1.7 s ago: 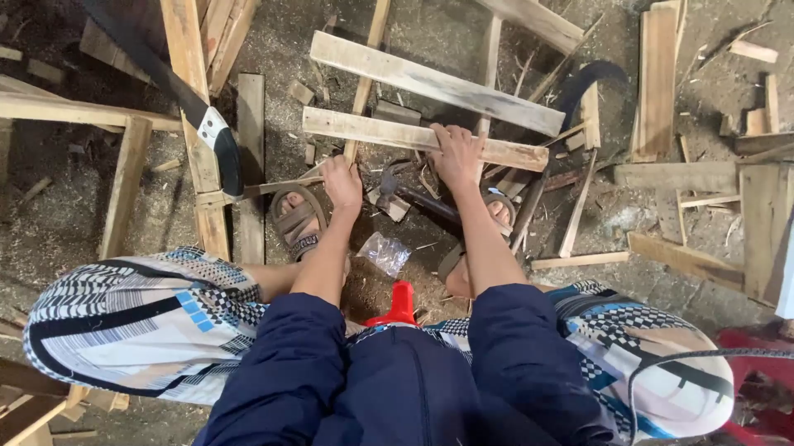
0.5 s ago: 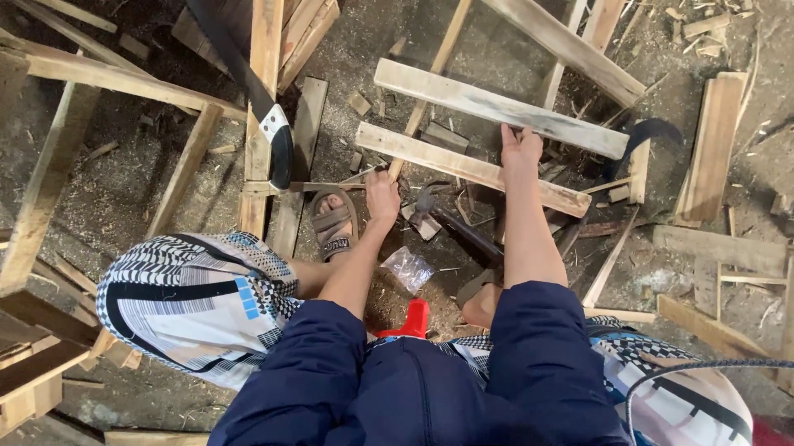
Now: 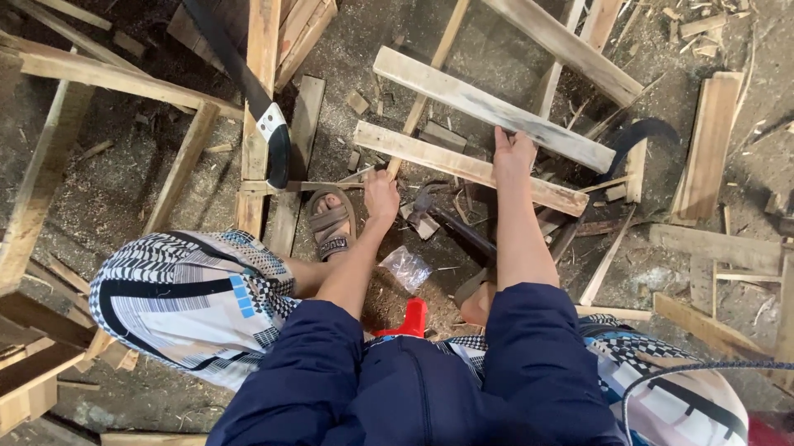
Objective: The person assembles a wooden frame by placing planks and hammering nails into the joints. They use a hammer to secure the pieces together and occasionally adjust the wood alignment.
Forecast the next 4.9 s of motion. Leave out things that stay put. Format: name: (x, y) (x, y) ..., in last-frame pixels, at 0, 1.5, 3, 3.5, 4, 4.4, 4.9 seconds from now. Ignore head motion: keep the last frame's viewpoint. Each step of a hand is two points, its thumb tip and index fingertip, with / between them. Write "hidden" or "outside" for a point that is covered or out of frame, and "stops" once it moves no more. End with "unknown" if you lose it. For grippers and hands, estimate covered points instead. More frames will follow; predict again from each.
tan wooden plank with nails: (470, 168) (470, 168) (470, 168) (470, 168) (484, 159) stops
pale plank with dark stain: (494, 110) (490, 111) (490, 103) (495, 103) (495, 92) stops
thin brown wooden rail: (429, 77) (417, 97) stops
left hand: (395, 182)/(388, 178) (436, 52)/(426, 53) (375, 59)/(373, 53) (380, 63)/(360, 60) (388, 91)/(369, 81) (392, 102)/(379, 90) (395, 111)/(384, 97)
right hand: (518, 133)/(525, 140) (544, 99)/(550, 109) (496, 120)/(494, 87) (499, 127)/(514, 84) (464, 181)/(476, 186) (453, 209)/(466, 208) (450, 210)/(447, 192)

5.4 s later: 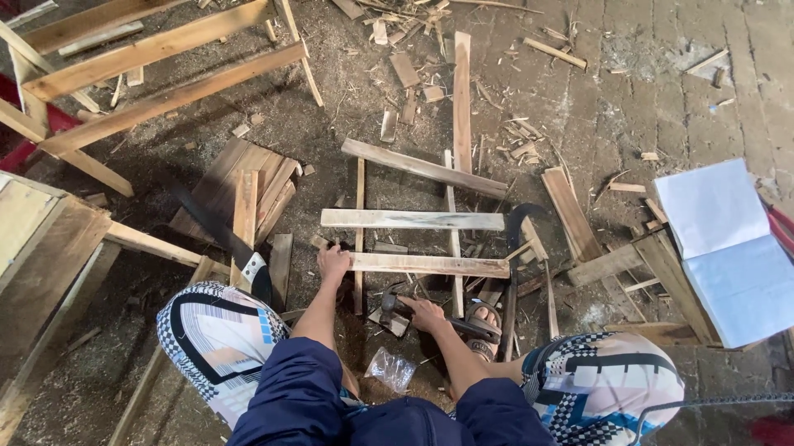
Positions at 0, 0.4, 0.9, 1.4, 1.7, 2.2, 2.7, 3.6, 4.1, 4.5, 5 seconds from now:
claw hammer: (422, 313) (421, 313) (421, 314) (417, 305) (394, 258) (398, 254) (405, 256) (366, 212) (361, 190) stops
left hand: (347, 249)/(339, 245) (347, 250)/(341, 246) (348, 251)/(342, 247) (345, 249)/(341, 244) (329, 240)/(323, 237) (322, 220)/(321, 223) (325, 234)/(323, 241) (336, 220)/(330, 221) (336, 222)/(332, 224) (338, 223)/(333, 225) (336, 231)/(333, 230)
right hand: (412, 314)/(396, 297) (412, 314)/(398, 299) (414, 318)/(415, 305) (399, 313)/(401, 314) (387, 273)/(391, 268) (394, 267)/(401, 267) (398, 264)/(402, 263) (385, 244)/(381, 223) (382, 222)/(376, 202) stops

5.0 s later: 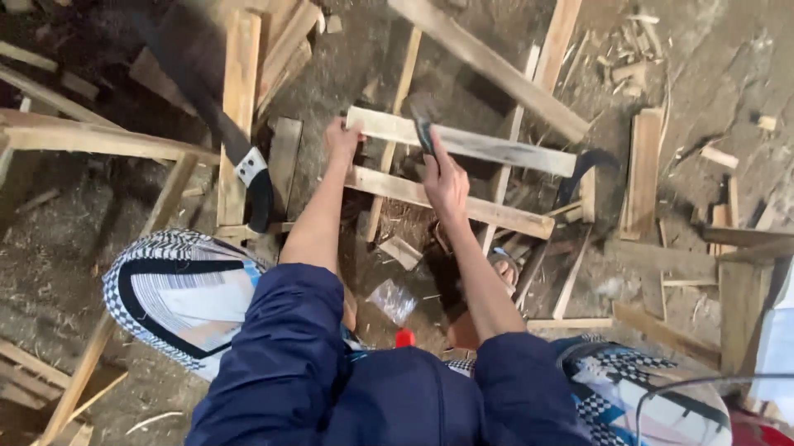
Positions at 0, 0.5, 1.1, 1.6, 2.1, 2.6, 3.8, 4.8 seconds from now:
claw hammer: (426, 134) (440, 137) (458, 184) (423, 262) (421, 282) stops
left hand: (359, 128)/(355, 125) (361, 120)/(331, 97) (399, 159)/(401, 119) (346, 156)/(330, 142) (376, 195)/(336, 183) (378, 216)/(371, 204) (375, 214)/(367, 208) (380, 208)/(365, 198)
right hand: (427, 157)/(429, 130) (432, 163)/(445, 134) (445, 197)/(464, 179) (414, 270)/(419, 269) (490, 243)/(505, 242) (480, 243)/(483, 243) (474, 235)/(482, 241) (476, 237)/(484, 241)

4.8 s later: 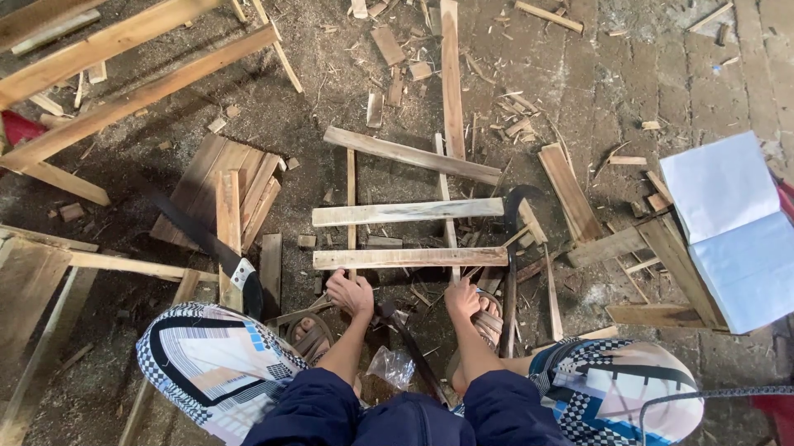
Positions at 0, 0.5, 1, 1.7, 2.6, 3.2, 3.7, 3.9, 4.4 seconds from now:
left hand: (357, 278)/(340, 272) (378, 260)/(362, 242) (379, 253)/(363, 242) (381, 251)/(363, 242) (352, 189)/(338, 189) (352, 200)/(344, 204) (347, 195)/(332, 206) (320, 197)/(313, 196) (276, 250)/(266, 249)
right hand: (452, 283)/(462, 286) (456, 274)/(465, 281) (464, 215)/(462, 220) (444, 193)/(456, 196) (440, 194)/(452, 199) (445, 196)/(454, 200) (446, 189)/(452, 197) (477, 194)/(476, 188) (493, 206)/(500, 203)

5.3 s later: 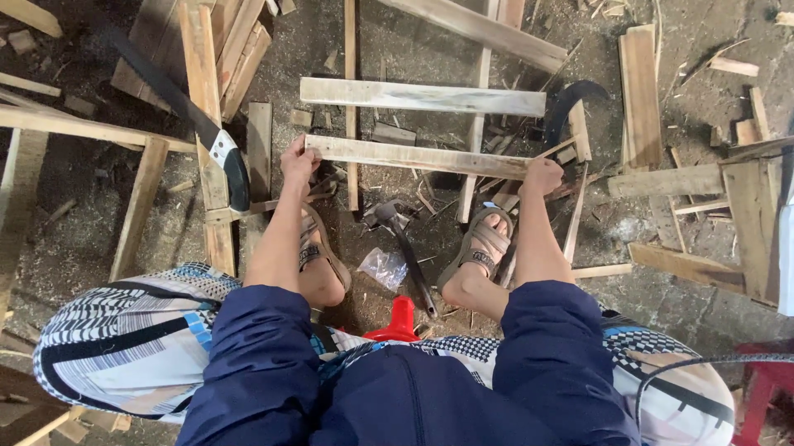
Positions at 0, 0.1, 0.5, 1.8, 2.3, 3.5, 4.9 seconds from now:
gray-brown wooden plank: (259, 167) (259, 167) (259, 167) (259, 167) (259, 167) (270, 134) hidden
left hand: (312, 149)/(304, 134) (312, 151)/(303, 133) (356, 172)/(312, 162) (322, 163)/(305, 162) (363, 198)/(349, 189) (295, 170)/(266, 157) unknown
right hand: (546, 163)/(532, 170) (543, 163)/(536, 163) (527, 178)/(528, 181) (533, 165)/(536, 176) (477, 167)/(480, 177) (495, 183)/(486, 186) (477, 186)/(476, 187)

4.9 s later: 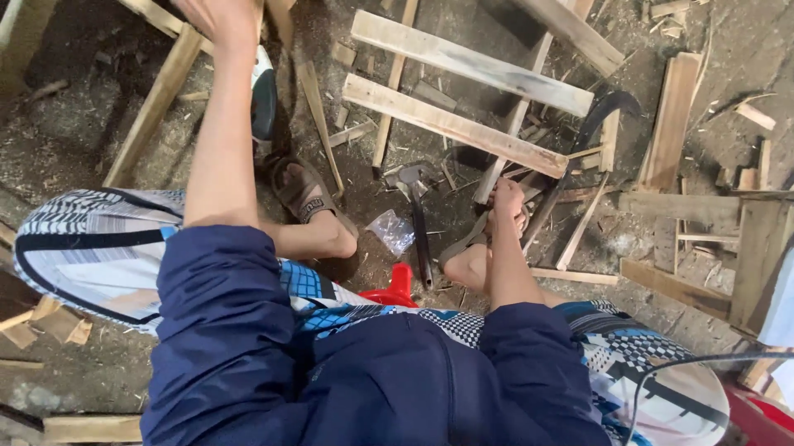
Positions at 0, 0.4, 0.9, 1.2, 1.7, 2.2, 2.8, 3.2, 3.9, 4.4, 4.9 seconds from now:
short flat wooden stick: (318, 114) (315, 108) (315, 105) (312, 106) (380, 142) (382, 144) (379, 148) (379, 147) (484, 183) (493, 184) (493, 184)
right hand: (498, 181)/(496, 182) (498, 182)/(499, 181) (497, 183)/(498, 181) (497, 185)/(498, 183) (498, 183)/(498, 179) (511, 176)/(512, 172) (527, 166)/(519, 166) (522, 163)/(515, 165) (537, 185)/(531, 187) (537, 193)/(530, 192) (531, 192)/(524, 190)

